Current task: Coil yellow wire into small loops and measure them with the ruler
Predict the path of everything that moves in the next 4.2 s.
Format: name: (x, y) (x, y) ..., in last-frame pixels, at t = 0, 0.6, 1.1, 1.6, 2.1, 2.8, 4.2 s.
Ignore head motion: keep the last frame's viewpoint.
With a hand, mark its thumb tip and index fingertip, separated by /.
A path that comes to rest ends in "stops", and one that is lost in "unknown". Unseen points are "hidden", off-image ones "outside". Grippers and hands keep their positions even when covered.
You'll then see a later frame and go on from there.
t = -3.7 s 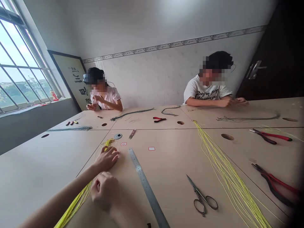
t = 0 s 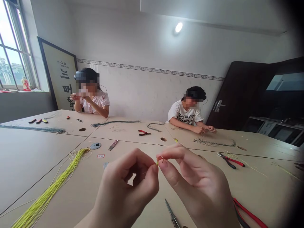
yellow wire strand with small hook: (158, 163) (155, 165) (158, 165) (156, 162) (159, 163) (165, 174) (166, 169)
left hand: (149, 164)/(151, 178) (144, 167)/(147, 187) (149, 166)/(152, 177) (149, 165)/(146, 184) (152, 166)/(153, 185) (162, 174)/(160, 193) (158, 172)/(163, 177)
right hand: (159, 158)/(158, 164) (158, 165)/(155, 172) (164, 156)/(161, 170) (163, 164)/(161, 169) (162, 163)/(163, 171) (171, 171)/(173, 181) (169, 164)/(171, 176)

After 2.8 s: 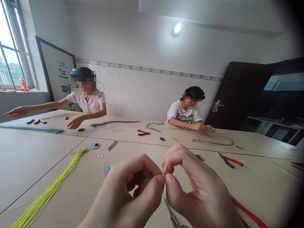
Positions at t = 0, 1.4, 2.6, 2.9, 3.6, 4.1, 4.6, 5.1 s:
yellow wire strand with small hook: (164, 173) (164, 168) (162, 163) (160, 165) (138, 157) (141, 158) (142, 163) (146, 174)
red and black pliers: (244, 211) (244, 211) (244, 211) (244, 211) (233, 204) (210, 170) (203, 175) (173, 177)
left hand: (160, 173)/(159, 192) (156, 171)/(162, 176) (159, 159)/(155, 179) (161, 162)/(153, 180) (137, 158)/(130, 179) (141, 158)/(133, 184) (141, 161)/(132, 184) (146, 170)/(136, 195)
right hand: (169, 170)/(171, 179) (167, 163)/(170, 175) (167, 155)/(164, 168) (169, 153)/(166, 161) (232, 211)/(240, 211) (215, 169)/(202, 166) (166, 184)/(168, 173) (172, 172)/(161, 157)

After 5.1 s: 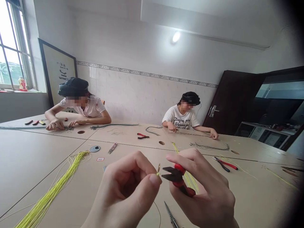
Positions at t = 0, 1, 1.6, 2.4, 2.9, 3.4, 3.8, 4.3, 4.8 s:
yellow wire strand with small hook: (158, 174) (159, 175) (157, 172) (150, 157) (151, 157) (150, 154) (149, 155) (156, 164) (162, 166)
red and black pliers: hidden hidden hidden (165, 174) (167, 174) (168, 173) (184, 154) (210, 180) (219, 187)
left hand: (159, 170)/(149, 192) (161, 166)/(151, 185) (159, 165)/(147, 190) unknown
right hand: (176, 174)/(168, 160) (176, 173)/(168, 166) (176, 176)/(167, 172) (161, 182)/(154, 182) (164, 180)/(159, 185) (162, 182)/(158, 184) (174, 153)/(175, 157) (195, 169)/(199, 169) unknown

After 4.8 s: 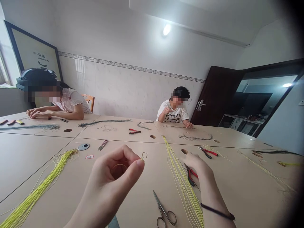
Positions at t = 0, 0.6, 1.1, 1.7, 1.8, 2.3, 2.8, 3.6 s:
yellow wire strand with small hook: (142, 158) (144, 170) (152, 178) (154, 181) (156, 182) (154, 184) (152, 185) (151, 182)
left hand: (144, 158)/(134, 174) (148, 172)/(127, 194) (154, 182)/(132, 202) (155, 182)/(139, 198) (156, 181)/(140, 198) (155, 183)/(143, 201) (158, 181)/(145, 200) (155, 174)/(146, 187)

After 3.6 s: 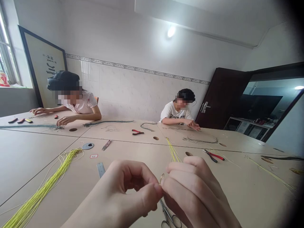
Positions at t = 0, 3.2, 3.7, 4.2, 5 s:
yellow wire strand with small hook: (161, 183) (76, 151) (116, 178) (139, 167) (105, 125)
steel ruler: (101, 170) hidden hidden (219, 156) (119, 137)
left hand: (165, 175)/(155, 188) (85, 149)/(78, 179) (126, 173)/(113, 200) (151, 163)/(135, 182) (109, 124)/(110, 132)

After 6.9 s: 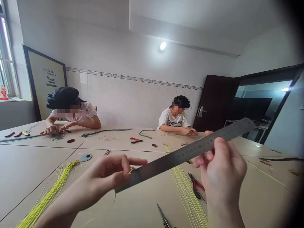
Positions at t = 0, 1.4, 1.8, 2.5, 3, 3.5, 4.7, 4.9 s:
yellow wire strand with small hook: (131, 170) (124, 172) (149, 194) (114, 149) (112, 151) (111, 148) (105, 152) (103, 153)
steel ruler: (185, 154) (196, 155) (171, 166) (117, 157) (114, 157) (113, 157) (108, 158) (105, 156)
left hand: (132, 170)/(124, 180) (126, 171)/(120, 181) (148, 195)/(143, 202) (118, 151)/(111, 158) (115, 149)/(107, 155) (113, 149)/(107, 155) (110, 152)/(110, 164) (107, 152)/(109, 164)
right hand: (214, 136)/(206, 139) (215, 143)/(220, 131) (189, 135)/(186, 128) (134, 181)/(131, 173) (137, 177)/(134, 175) (137, 174)/(133, 178) (136, 167)/(133, 174) (131, 164)/(129, 171)

